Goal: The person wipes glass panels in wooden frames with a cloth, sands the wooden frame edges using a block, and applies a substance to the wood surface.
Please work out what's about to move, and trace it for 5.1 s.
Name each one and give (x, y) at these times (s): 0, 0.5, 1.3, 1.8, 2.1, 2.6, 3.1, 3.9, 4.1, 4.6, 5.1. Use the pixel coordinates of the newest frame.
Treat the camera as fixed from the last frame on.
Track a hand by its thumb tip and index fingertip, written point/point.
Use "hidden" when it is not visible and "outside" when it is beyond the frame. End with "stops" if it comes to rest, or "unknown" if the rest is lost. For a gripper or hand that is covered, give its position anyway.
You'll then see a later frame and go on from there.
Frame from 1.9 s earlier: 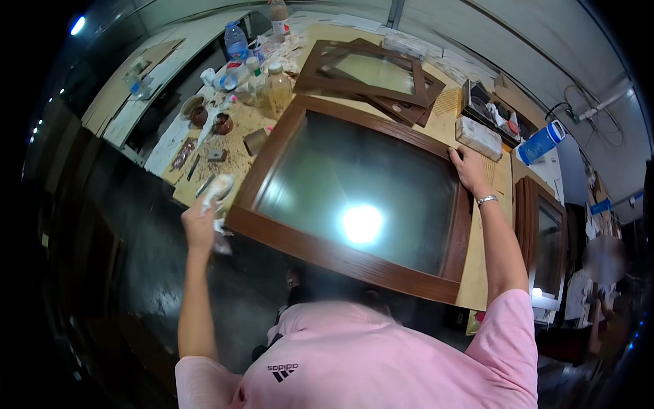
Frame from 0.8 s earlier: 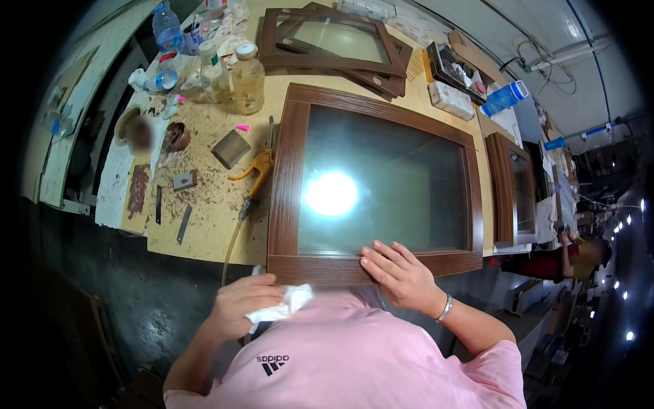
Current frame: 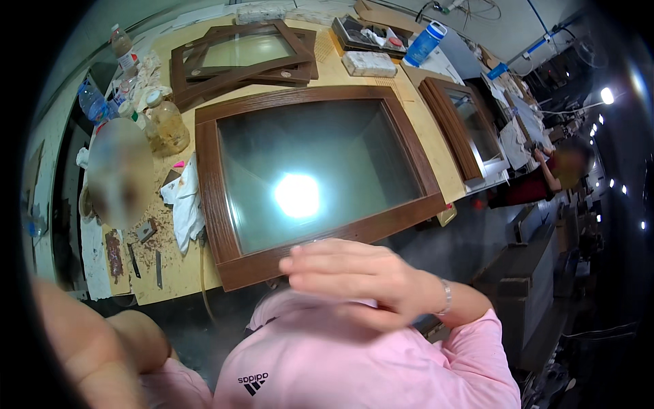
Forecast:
right hand: (336, 313)/(297, 280) (529, 300)/(565, 317) unknown

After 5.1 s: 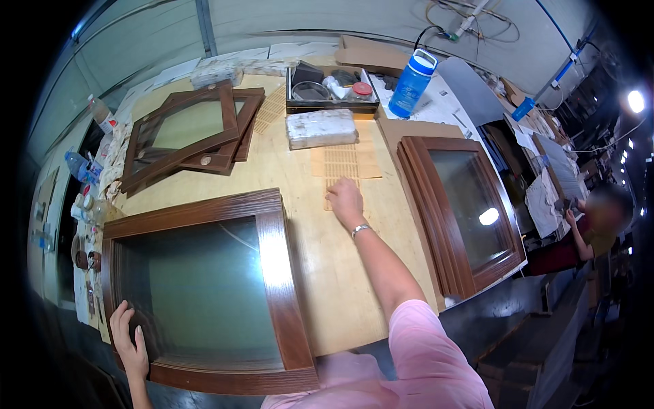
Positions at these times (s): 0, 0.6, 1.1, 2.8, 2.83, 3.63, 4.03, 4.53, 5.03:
small sticker: hidden hidden hidden hidden hidden (343, 204) (257, 219) (125, 250) (133, 241)
right hand: (329, 198)/(329, 192) (326, 195)/(329, 189) (328, 193)/(330, 194) (328, 194)/(330, 195) (328, 194)/(330, 196) (345, 205)/(347, 205) (261, 219)/(264, 218) (127, 250)/(127, 245) (134, 240)/(134, 237)

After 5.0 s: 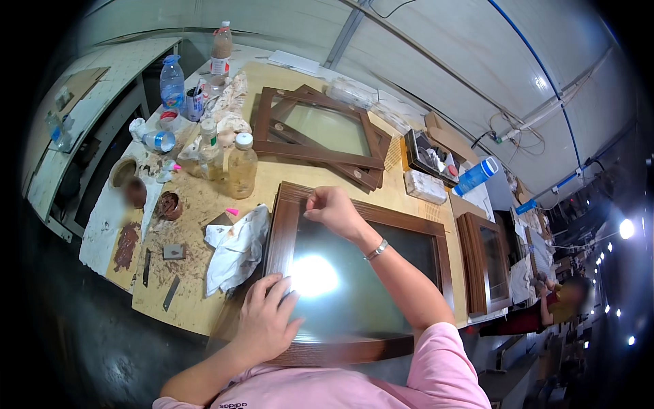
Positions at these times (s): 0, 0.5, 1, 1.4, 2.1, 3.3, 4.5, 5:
wooden framed glass door: (360, 276) (360, 276) (360, 276) (360, 276) (362, 278) (473, 266) (484, 267) (482, 267)
right hand: (307, 214)/(312, 212) (306, 218)/(310, 212) (303, 211)/(318, 201) (307, 209)/(318, 202) (428, 252)/(431, 254) (493, 296)/(492, 293) (505, 304)/(499, 297) (503, 300)/(499, 297)

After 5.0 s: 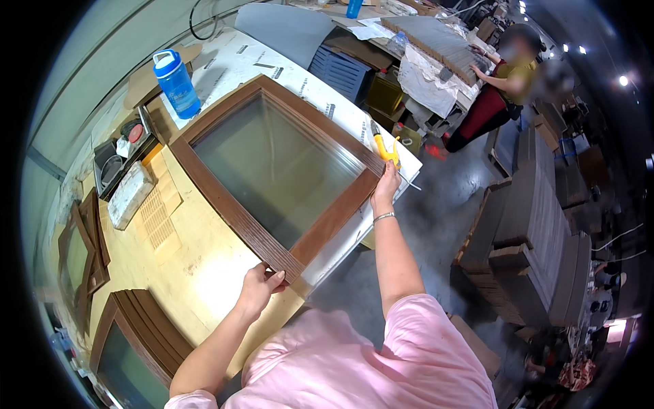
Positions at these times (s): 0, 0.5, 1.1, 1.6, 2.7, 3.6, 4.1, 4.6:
wooden framed glass door with hinge holes: (131, 366) (131, 366) (131, 366) (131, 366) (131, 366) (142, 363) (143, 359) (144, 366)
white cloth: hidden hidden hidden hidden hidden (127, 371) (181, 403) (215, 401)
left hand: (281, 271)/(281, 268) (213, 306)/(219, 299) (316, 285)/(298, 262) (316, 284)/(305, 273) (115, 401)/(110, 391) (138, 390)/(128, 386) outside outside
right hand: (389, 159)/(381, 158) (392, 153)/(384, 154) (387, 149)/(379, 151) (389, 148)/(376, 151) (184, 328)/(190, 318) (163, 328)/(167, 311) (165, 332)/(168, 311) (152, 331)/(162, 321)

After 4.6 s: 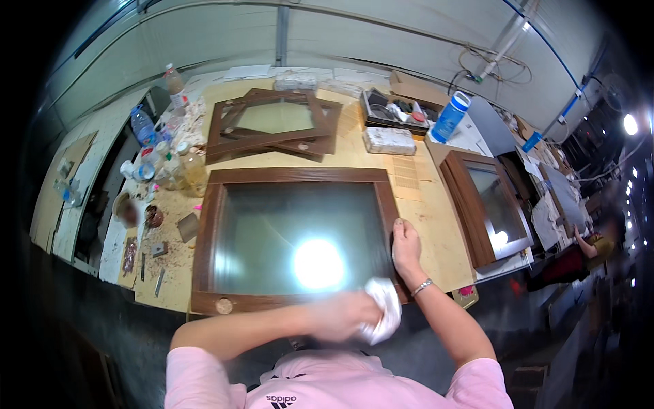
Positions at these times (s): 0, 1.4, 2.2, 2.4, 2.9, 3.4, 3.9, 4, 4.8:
white cloth: (382, 309) (282, 301) (371, 304) (373, 302) (389, 295) (408, 288) (404, 263) (396, 259) (403, 250)
yellow air blow gun: (190, 244) (190, 244) (169, 225) (170, 250) (208, 337) (321, 340) (217, 326) (191, 322) (177, 228)
left hand: (347, 312)/(369, 307) (266, 270)/(271, 250) (177, 232)/(170, 222) (186, 263)/(179, 240) (221, 345)/(206, 334) (312, 343)/(297, 327) (226, 325)/(209, 310) (201, 320)/(185, 308) (170, 242)/(167, 239)
right hand: (396, 220)/(394, 223) (296, 289)/(292, 260) (357, 314)/(357, 290) (361, 311)/(356, 290) (353, 309)/(348, 303) (383, 286)/(377, 279) (402, 261)/(401, 258) (395, 259)/(397, 256) (403, 249)/(406, 249)

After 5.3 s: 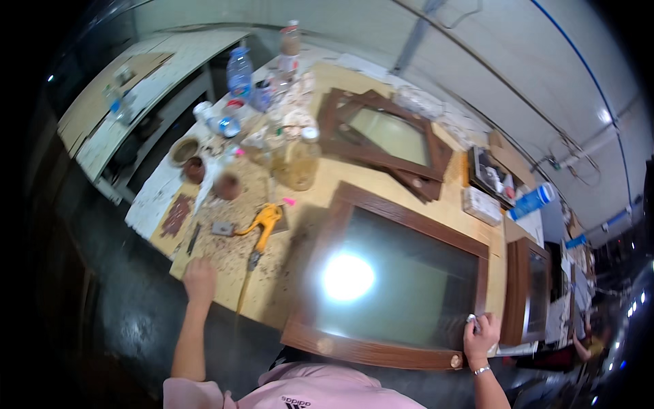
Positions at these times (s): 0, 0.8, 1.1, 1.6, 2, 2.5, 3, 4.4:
thin metal scraper blade: hidden (348, 202) (356, 204) (356, 199) (345, 202) (344, 192) (339, 207) (325, 262)
left hand: (209, 265)/(208, 261) (337, 207)/(338, 206) (346, 207)/(348, 205) (346, 199)/(345, 196) (329, 200)/(329, 197) (334, 195)/(333, 192) (325, 210)/(325, 207) (308, 273)/(311, 268)

